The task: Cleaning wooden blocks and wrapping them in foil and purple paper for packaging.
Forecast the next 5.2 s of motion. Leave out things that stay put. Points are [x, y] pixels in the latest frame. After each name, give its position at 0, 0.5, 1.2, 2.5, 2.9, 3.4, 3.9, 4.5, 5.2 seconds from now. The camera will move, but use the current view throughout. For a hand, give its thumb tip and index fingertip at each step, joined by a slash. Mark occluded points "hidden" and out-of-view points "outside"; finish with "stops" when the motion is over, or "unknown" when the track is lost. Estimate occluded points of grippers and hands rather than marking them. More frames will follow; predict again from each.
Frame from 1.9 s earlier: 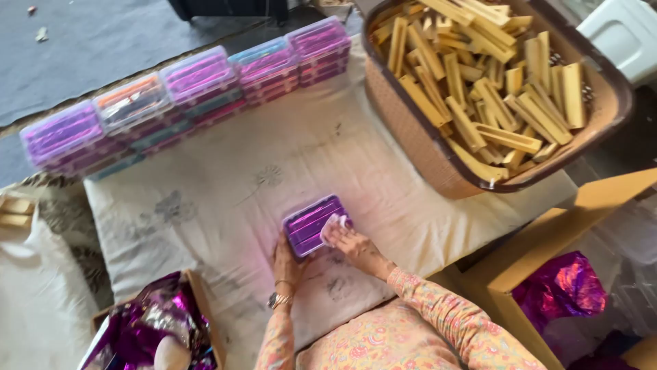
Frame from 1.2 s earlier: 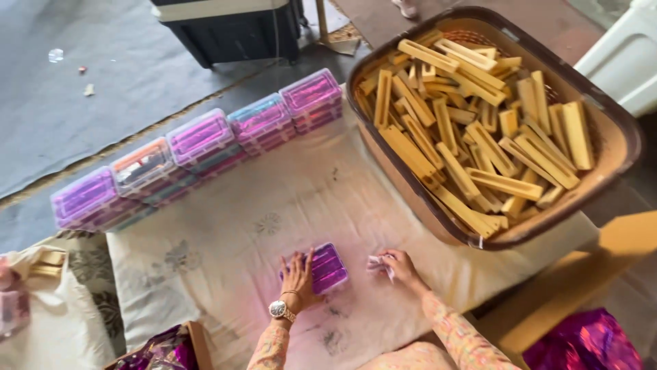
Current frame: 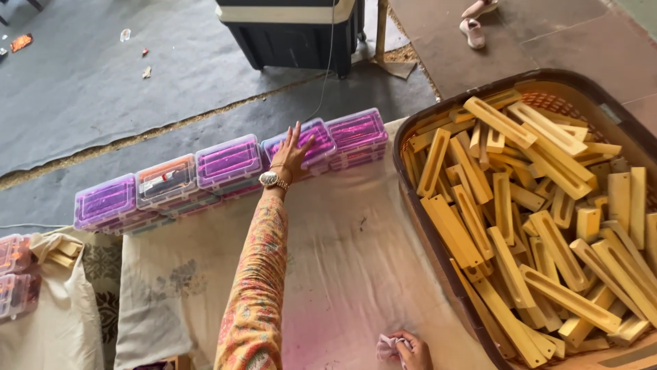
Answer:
clear plastic box with purple contents: [300, 147] [287, 144] [199, 312] stops
small pale pink cloth: [390, 346] [391, 345] [400, 332] [320, 323] [323, 326] [323, 330] [321, 332] [321, 330] outside
slotted wooden block: hidden hidden hidden hidden hidden hidden [538, 252] [604, 251] [305, 366]
slotted wooden block: [570, 298] [570, 298] [570, 298] [570, 298] [568, 284] [541, 272] [564, 253] [633, 267] [302, 363]
slotted wooden block: hidden hidden hidden [586, 235] [586, 249] stops
left hand: [305, 170]/[313, 134] [298, 156]/[303, 134] [353, 356]/[341, 322] [320, 304]/[319, 321] [323, 306]/[324, 323] [323, 308]/[323, 324] [321, 310]/[321, 325] [319, 309]/[323, 323] outside
right hand: [397, 340]/[389, 337] [398, 339]/[389, 336] [407, 328]/[402, 324] [595, 248]/[622, 235] [566, 289]/[570, 267] [524, 276]/[539, 266] [562, 271]/[570, 261] [604, 265]/[637, 263] outside/[301, 352]

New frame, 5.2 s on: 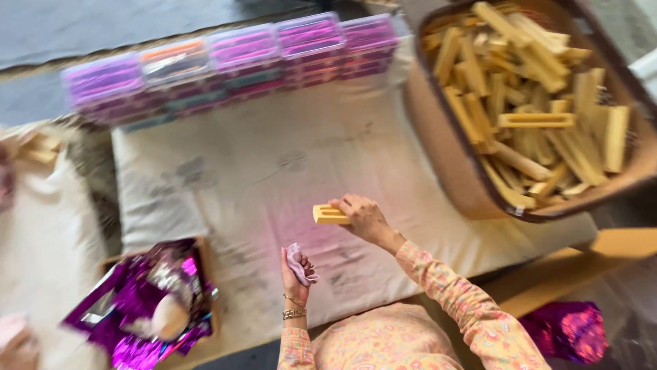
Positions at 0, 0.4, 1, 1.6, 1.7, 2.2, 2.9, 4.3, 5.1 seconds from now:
small pale pink cloth: [300, 263] [285, 265] [381, 221] [394, 211] [379, 204] [377, 182] [369, 192] [350, 212] [370, 194]
slotted wooden block: [333, 218] [328, 204] [336, 203] [363, 198] [364, 200] [361, 200] [363, 200] stops
slotted wooden block: [334, 210] [334, 189] [339, 186] stops
left hand: [282, 249]/[298, 261] [263, 258]/[277, 250] [324, 228]/[322, 219] [342, 213]/[347, 219] stops
right hand: [337, 222]/[332, 203] [323, 220]/[328, 185] [386, 222]/[384, 207] [397, 215]/[393, 204] [387, 215]/[383, 199] [387, 200]/[374, 176] [380, 211]/[366, 188] [366, 227]/[352, 212] [384, 211]/[369, 194]

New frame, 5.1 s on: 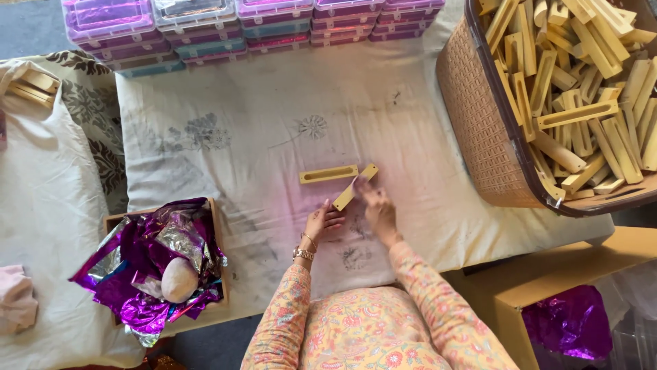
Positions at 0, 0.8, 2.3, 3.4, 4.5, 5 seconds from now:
small pale pink cloth: [360, 185] [367, 171] [351, 196] [362, 183] [375, 176] [382, 177]
left hand: [325, 200]/[336, 208] [326, 201]/[335, 209] [330, 204]/[336, 208] [345, 208]/[340, 202] [340, 212]/[338, 202] [340, 213]/[338, 202]
right hand: [374, 203]/[359, 185] [374, 184]/[364, 167] [365, 206]/[349, 193] [368, 198]/[359, 182] [381, 194]/[371, 177] [388, 194]/[378, 179]

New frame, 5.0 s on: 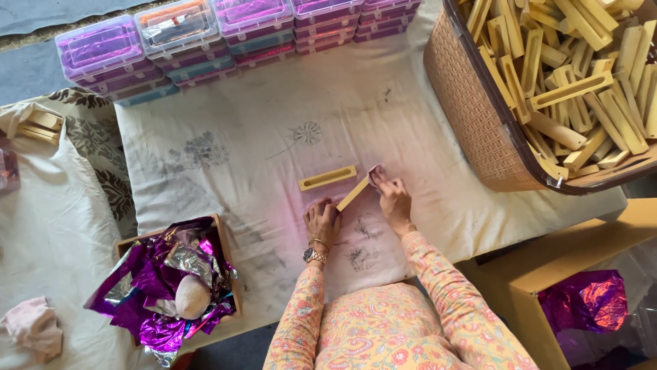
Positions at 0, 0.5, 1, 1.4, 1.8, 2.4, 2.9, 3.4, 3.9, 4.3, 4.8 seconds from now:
small pale pink cloth: [376, 174] [366, 182] [346, 198] [353, 193] [377, 174] [377, 172] [366, 181] [343, 206] [347, 200] [372, 173] [382, 176]
right hand: [383, 190]/[371, 176] [379, 199]/[362, 184] [362, 215]/[345, 199] [369, 211]/[351, 194] [385, 189]/[371, 173] [386, 189]/[374, 174] [380, 197]/[364, 182] [359, 218]/[340, 207] [364, 216]/[346, 199] [378, 191]/[369, 181] [390, 188]/[379, 175]

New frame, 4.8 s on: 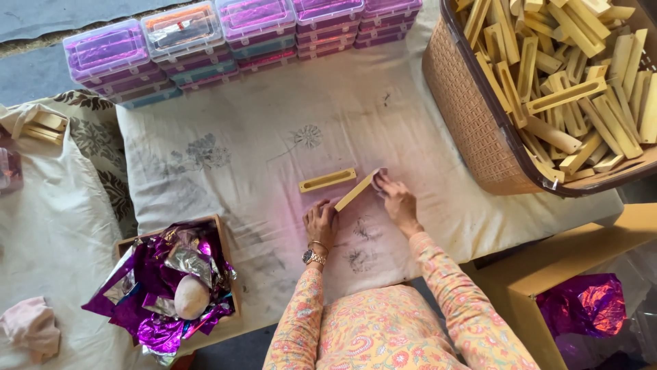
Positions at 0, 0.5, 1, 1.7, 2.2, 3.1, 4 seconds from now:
small pale pink cloth: [381, 179] [347, 206] [388, 191] [351, 191] [344, 200] [359, 187] [363, 198]
left hand: [336, 213]/[333, 204] [348, 221]/[338, 208] [338, 213]/[333, 203] stops
right hand: [389, 190]/[377, 177] [364, 221]/[348, 203] [393, 199]/[389, 182] [366, 204]/[350, 189] [360, 211]/[344, 200] [372, 204]/[355, 190] [376, 214]/[362, 199]

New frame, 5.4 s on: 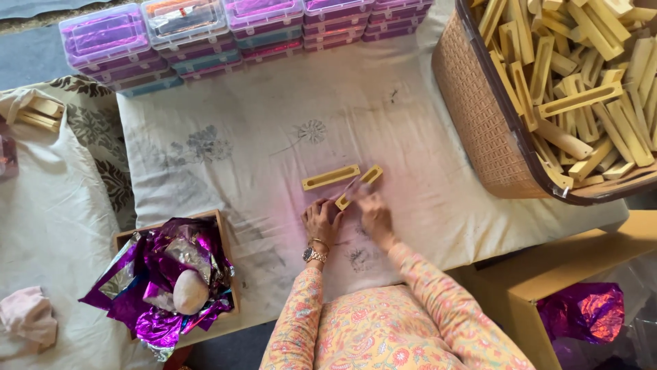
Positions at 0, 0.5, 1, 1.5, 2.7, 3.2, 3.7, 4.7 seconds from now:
small pale pink cloth: [355, 188] [380, 172] [374, 175] [355, 192] [347, 197] [347, 202] [379, 174] [397, 186]
right hand: [368, 206]/[351, 193] [389, 187]/[375, 171] [384, 196]/[369, 183] [370, 208]/[354, 195] [362, 211]/[343, 197] [360, 217]/[342, 202] [388, 188]/[374, 172] [395, 192]/[400, 189]

